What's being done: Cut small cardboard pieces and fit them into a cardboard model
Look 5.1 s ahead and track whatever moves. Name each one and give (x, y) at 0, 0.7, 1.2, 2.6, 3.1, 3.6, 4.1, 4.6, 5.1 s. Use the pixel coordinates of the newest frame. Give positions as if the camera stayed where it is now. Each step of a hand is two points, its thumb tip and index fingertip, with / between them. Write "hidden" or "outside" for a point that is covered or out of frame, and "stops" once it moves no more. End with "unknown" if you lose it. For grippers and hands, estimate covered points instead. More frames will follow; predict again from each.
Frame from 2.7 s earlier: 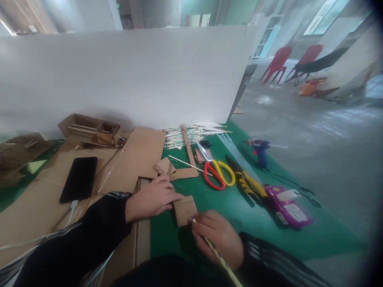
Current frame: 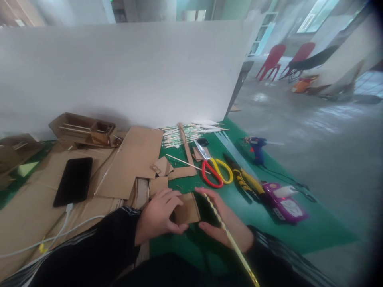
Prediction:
yellow patterned pencil: (230, 238) (217, 241) (202, 242) (203, 238) (200, 238) (195, 240) (198, 239) (227, 235) (239, 231)
small square cardboard piece: (187, 209) (185, 211) (186, 210) (173, 208) (184, 211) (180, 211) (184, 211) (192, 207) (188, 210)
layered cardboard piece: hidden (187, 211) (189, 210) hidden (186, 211) (183, 211) (186, 211) (203, 198) (204, 195)
left hand: (183, 224)/(181, 208) (187, 229)/(192, 205) (186, 230)/(189, 205) (165, 224)/(165, 214) (186, 232)/(189, 209) (180, 229)/(178, 210) (180, 209)/(183, 194) (183, 204)/(187, 205) (181, 210)/(181, 206)
right hand: (201, 222)/(201, 189) (189, 226)/(186, 195) (189, 227)/(187, 196) (187, 237)/(188, 194) (184, 231)/(186, 193) (181, 230)/(182, 195) (183, 230)/(185, 195) (202, 220)/(204, 185) (207, 210)/(204, 186)

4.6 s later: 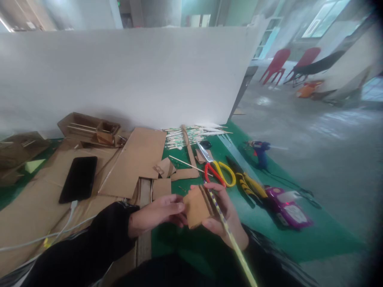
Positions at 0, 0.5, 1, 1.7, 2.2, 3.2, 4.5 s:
yellow patterned pencil: (231, 238) (243, 234) (224, 226) (214, 224) (207, 230) (223, 193) (218, 195)
small square cardboard piece: (195, 208) (191, 211) (187, 217) (186, 216) (188, 216) (191, 216) (191, 218)
layered cardboard piece: (206, 200) (208, 197) (183, 204) (181, 202) hidden hidden hidden
left hand: (186, 205)/(190, 206) (184, 211)/(184, 207) (179, 215)/(175, 213) (178, 213)/(173, 200) (178, 211)/(179, 204) (183, 215)/(194, 209) (182, 219)/(192, 211)
right hand: (205, 221)/(207, 187) (211, 212)/(208, 188) (190, 206)/(191, 191) (188, 204)/(187, 194) (191, 203)/(186, 196) (193, 187)/(198, 202) (192, 193)/(198, 211)

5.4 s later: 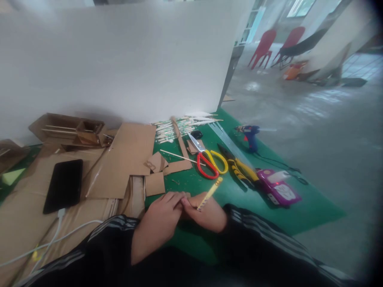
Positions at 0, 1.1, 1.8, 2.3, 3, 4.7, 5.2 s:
yellow patterned pencil: (209, 195) (210, 198) (219, 186) (210, 190) (217, 192) (206, 210) hidden
red and yellow scissors: (207, 159) (207, 159) (207, 159) (207, 159) (207, 159) (210, 154) (180, 168)
small square cardboard piece: hidden hidden (186, 209) (186, 209) (186, 209) (161, 175) (140, 133)
left hand: (177, 213)/(189, 201) (178, 212)/(189, 201) (177, 212)/(187, 201) (176, 213)/(187, 203) (176, 213)/(187, 201) (163, 189)/(161, 170) (142, 135)/(138, 122)
right hand: (183, 198)/(192, 214) (183, 200)/(191, 216) (186, 180)/(192, 195) (184, 190)/(191, 207) (184, 183)/(189, 194) (205, 160)/(206, 156) (171, 187)/(164, 169)

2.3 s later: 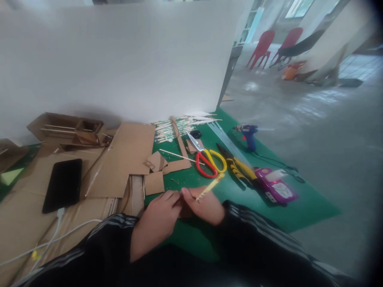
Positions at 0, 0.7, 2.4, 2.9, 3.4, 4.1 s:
yellow patterned pencil: (208, 189) (215, 191) (205, 208) hidden hidden hidden
red and yellow scissors: (206, 158) (206, 158) (208, 153) (176, 167) (171, 171) (168, 172)
small square cardboard piece: (185, 208) (185, 208) (160, 174) (139, 132) (143, 141) (144, 142)
left hand: (175, 211)/(187, 201) (176, 211)/(186, 200) (162, 188)/(161, 169) (142, 134)/(137, 122) (143, 138)/(144, 130) (144, 139)/(146, 132)
right hand: (183, 189)/(190, 205) (183, 182)/(188, 193) (204, 160)/(205, 155) (170, 185)/(163, 168) (168, 190)/(163, 174) (167, 189)/(161, 178)

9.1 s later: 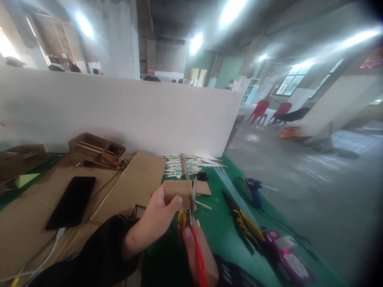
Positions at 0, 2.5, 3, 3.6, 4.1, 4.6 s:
small square cardboard piece: (178, 195) (178, 196) (183, 204) (175, 211) (169, 243) (169, 243)
left hand: (180, 194)/(181, 185) (182, 195)/(182, 186) (186, 204)/(188, 194) (175, 199)/(175, 202) (165, 213)/(169, 214) (167, 219)/(170, 221)

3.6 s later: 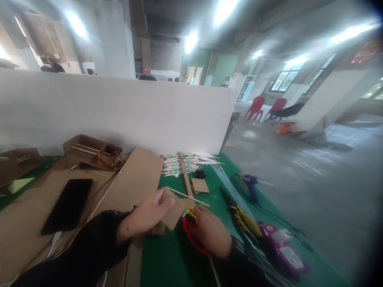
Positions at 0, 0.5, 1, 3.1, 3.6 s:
small square cardboard piece: (172, 210) (168, 241) stops
left hand: (172, 198)/(173, 201) (163, 213)/(167, 213) (165, 218)/(168, 220) (111, 145)/(112, 148) (121, 154)/(124, 154)
right hand: (190, 225)/(191, 219) (200, 165)/(201, 161) (202, 167)/(202, 164) unknown

